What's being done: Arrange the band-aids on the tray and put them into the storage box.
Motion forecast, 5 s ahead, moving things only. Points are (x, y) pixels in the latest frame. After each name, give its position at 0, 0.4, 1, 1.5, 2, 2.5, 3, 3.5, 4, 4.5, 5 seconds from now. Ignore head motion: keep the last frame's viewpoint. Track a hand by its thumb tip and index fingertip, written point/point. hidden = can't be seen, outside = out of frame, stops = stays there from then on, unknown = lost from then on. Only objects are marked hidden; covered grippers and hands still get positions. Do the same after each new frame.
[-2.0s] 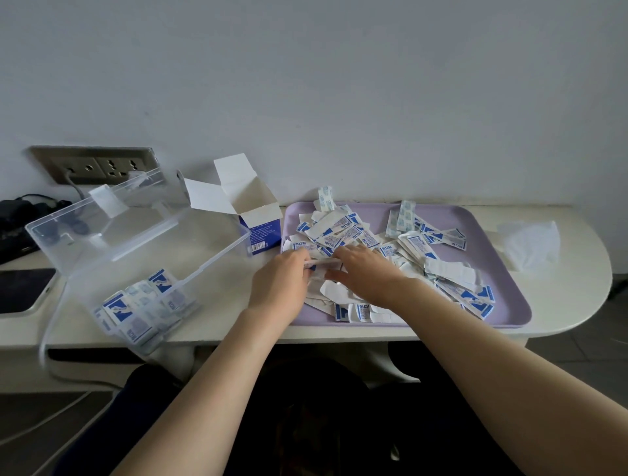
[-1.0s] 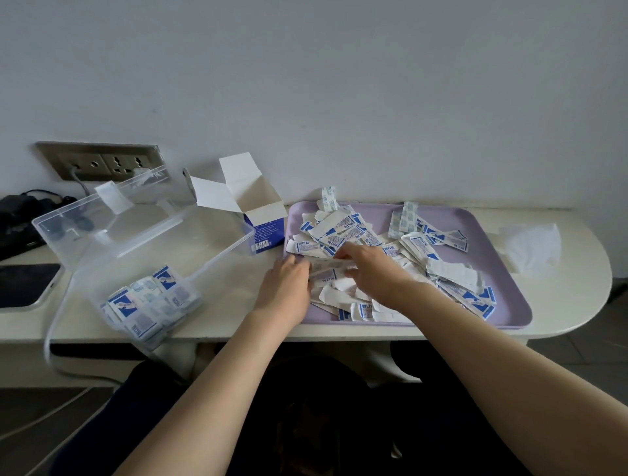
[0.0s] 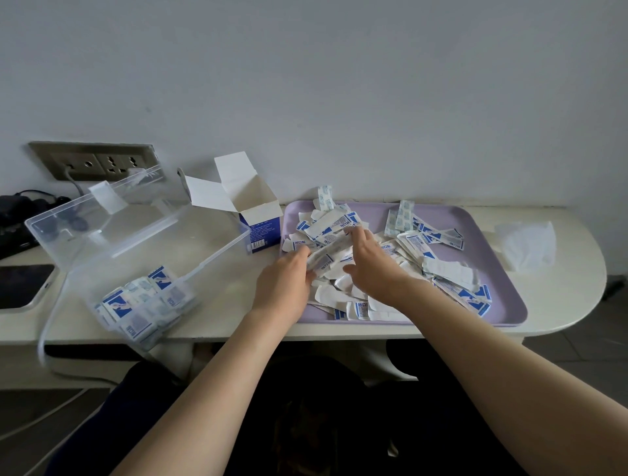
stack of blue-and-white band-aids: (331, 250) (318, 260) (323, 268) (315, 266) (317, 270) (301, 267) (269, 283) (214, 276) (134, 246) (193, 258) (196, 267)
left hand: (313, 263)/(309, 252) (305, 269)/(303, 257) (307, 283)/(308, 266) (296, 275)/(293, 257) (293, 278)/(300, 261) (281, 276)/(287, 267) (235, 281)/(252, 275) (175, 270)/(201, 259) (94, 271)/(83, 250) (113, 302)/(96, 278) (119, 306)/(101, 278)
right hand: (347, 266)/(344, 234) (330, 266)/(318, 243) (338, 276)/(323, 247) (338, 261)/(324, 259) (326, 267)/(322, 261) (325, 270)/(305, 257) (302, 287)/(276, 277) (208, 274)/(220, 273) (140, 242)/(146, 247) (198, 253)/(197, 253) (194, 267)/(203, 262)

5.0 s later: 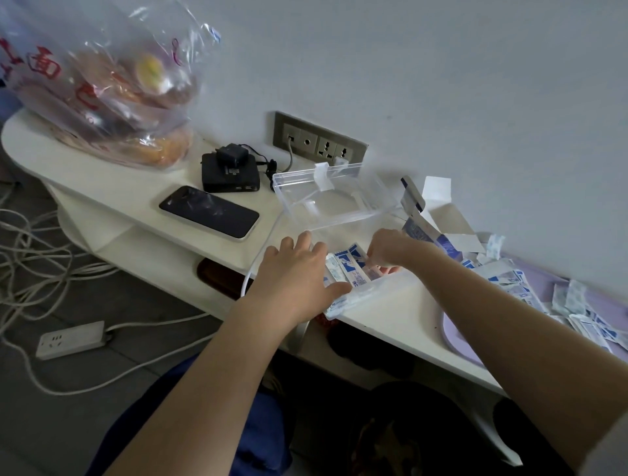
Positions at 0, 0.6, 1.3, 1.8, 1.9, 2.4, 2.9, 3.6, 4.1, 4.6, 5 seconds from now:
stack of blue-and-white band-aids: (363, 261) (358, 262) (349, 264) stops
stack of blue-and-white band-aids: hidden hidden hidden hidden hidden (539, 366) (551, 371) (546, 334) (549, 335) (545, 321) (536, 324)
left hand: (352, 277)/(328, 244) (340, 279)/(329, 251) (362, 288)/(365, 264) (485, 329)/(484, 309) (496, 338)/(488, 312) (534, 359)/(518, 326) (534, 367)/(521, 343) (517, 316)/(506, 314) (519, 320)/(514, 317) (523, 317)/(518, 284) (522, 315)/(520, 311)
right hand: (369, 262)/(371, 259) (360, 253)/(369, 256) (435, 288)/(420, 278) (508, 329)/(533, 297) (513, 356)/(546, 311) (553, 393)/(562, 339) (557, 388)/(559, 379) (573, 352)/(573, 349) (563, 333)/(574, 350) (561, 331)/(553, 326) (538, 328)/(526, 321)

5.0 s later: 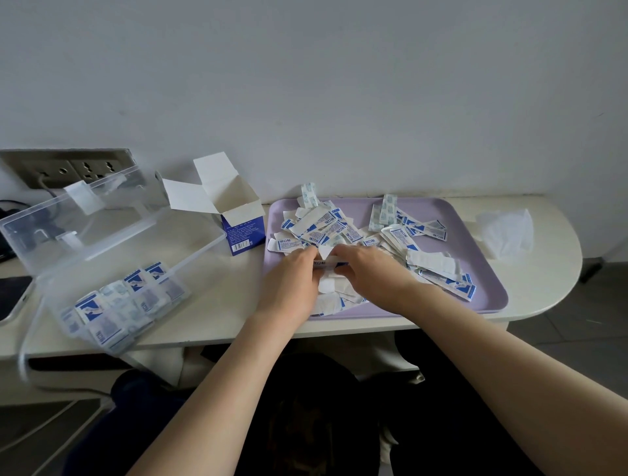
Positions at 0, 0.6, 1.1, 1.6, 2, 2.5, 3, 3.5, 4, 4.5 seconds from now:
stack of blue-and-white band-aids: (329, 261) (333, 247) (337, 247) (334, 254) (319, 272) (314, 282) (321, 269) (292, 261) (232, 275) (120, 241)
left hand: (317, 258)/(319, 253) (316, 247)/(320, 239) (324, 249)/(326, 238) (320, 262)/(326, 253) (310, 279)/(309, 265) (301, 281)/(298, 269) (291, 284)/(305, 271) (270, 265)/(272, 250) (191, 273)/(220, 258) (126, 288)/(113, 269)
right hand: (336, 262)/(330, 260) (347, 256)/(344, 231) (342, 257)/(337, 233) (338, 269)/(330, 232) (339, 280)/(314, 245) (323, 278)/(314, 275) (345, 269)/(321, 263) (308, 251)/(306, 264) (256, 274)/(250, 276) (113, 234)/(154, 247)

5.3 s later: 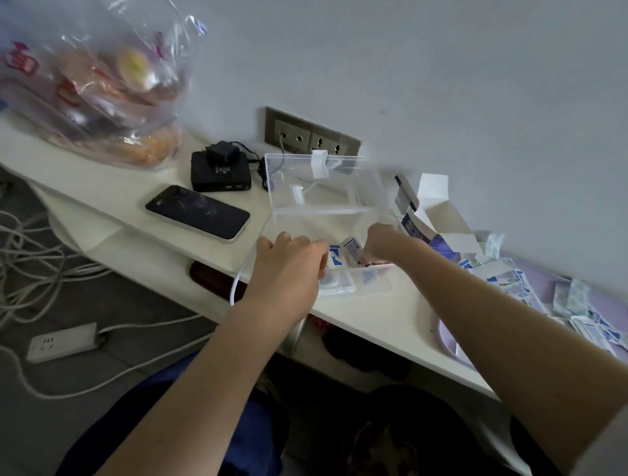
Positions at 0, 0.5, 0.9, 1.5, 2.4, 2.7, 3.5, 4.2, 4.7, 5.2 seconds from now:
clear plastic storage box: (327, 228) (328, 226) (328, 226) (328, 227) (314, 226) stops
stack of pale patterned band-aids: hidden hidden hidden hidden hidden (491, 331) (494, 333) (501, 344) (497, 345) (498, 348)
left hand: (315, 256)/(323, 259) (315, 255)/(320, 258) (318, 255)/(319, 258) (322, 258)/(321, 255) (482, 331)/(471, 310) (492, 358)/(474, 318) (486, 343)/(488, 287) (508, 340)/(485, 311) (494, 362)/(474, 318) (484, 340)/(473, 329)
right hand: (363, 251)/(372, 245) (364, 256)/(368, 257) (361, 256)/(369, 255) (364, 242)/(367, 249) (502, 322)/(513, 298) (492, 363)/(501, 307) (500, 341)/(497, 327) (504, 366)/(494, 322) (500, 351)/(497, 323) (532, 320)/(530, 319)

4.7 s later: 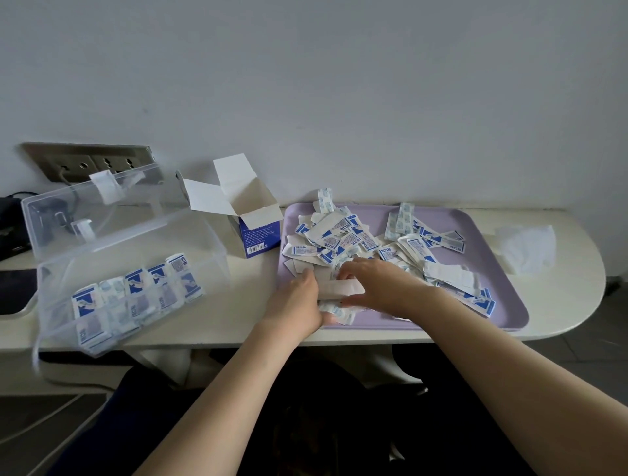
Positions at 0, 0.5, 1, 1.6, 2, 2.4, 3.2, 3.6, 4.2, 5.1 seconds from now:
stack of pale patterned band-aids: (337, 294) (337, 297) (336, 288) (335, 280) (332, 279) (322, 249) (330, 280) (336, 290) (339, 293) (337, 299)
left hand: (334, 312)/(313, 278) (322, 296)/(313, 290) (324, 286)/(318, 281) (316, 281)/(322, 262) (314, 277)/(318, 267) (312, 250)/(308, 241) (317, 278)/(313, 272) (319, 287)/(312, 283) (333, 299)/(328, 297) (332, 303)/(329, 286)
right hand: (337, 300)/(335, 274) (352, 260)/(356, 259) (353, 269)/(352, 272) (341, 280)/(337, 280) (343, 296)/(342, 281) (350, 268)/(348, 265) (359, 284)/(320, 268) (350, 297)/(344, 281) (338, 294)/(335, 279) (341, 306)/(342, 284)

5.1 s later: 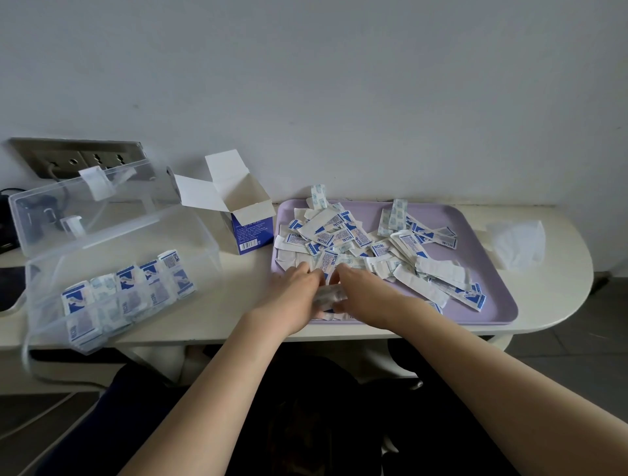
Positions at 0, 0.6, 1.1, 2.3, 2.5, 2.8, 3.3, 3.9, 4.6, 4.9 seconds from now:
stack of pale patterned band-aids: (330, 294) (327, 280) (322, 276) (303, 286) (290, 290) (268, 298) (196, 299) (130, 243) (160, 270) (151, 278)
left hand: (325, 298)/(322, 282) (301, 286)/(303, 275) (309, 287)/(311, 269) (281, 295)/(292, 284) (267, 297)/(280, 283) (238, 294)/(252, 301) (154, 296)/(178, 287) (76, 296)/(82, 286) (74, 295)/(87, 291) (76, 296)/(89, 293)
right hand: (334, 301)/(335, 280) (344, 280)/(336, 260) (341, 284)/(322, 264) (332, 289)/(297, 271) (320, 294)/(287, 275) (302, 294)/(267, 285) (206, 286)/(203, 287) (132, 235)/(157, 251) (166, 272)/(179, 265) (167, 273)/(169, 270)

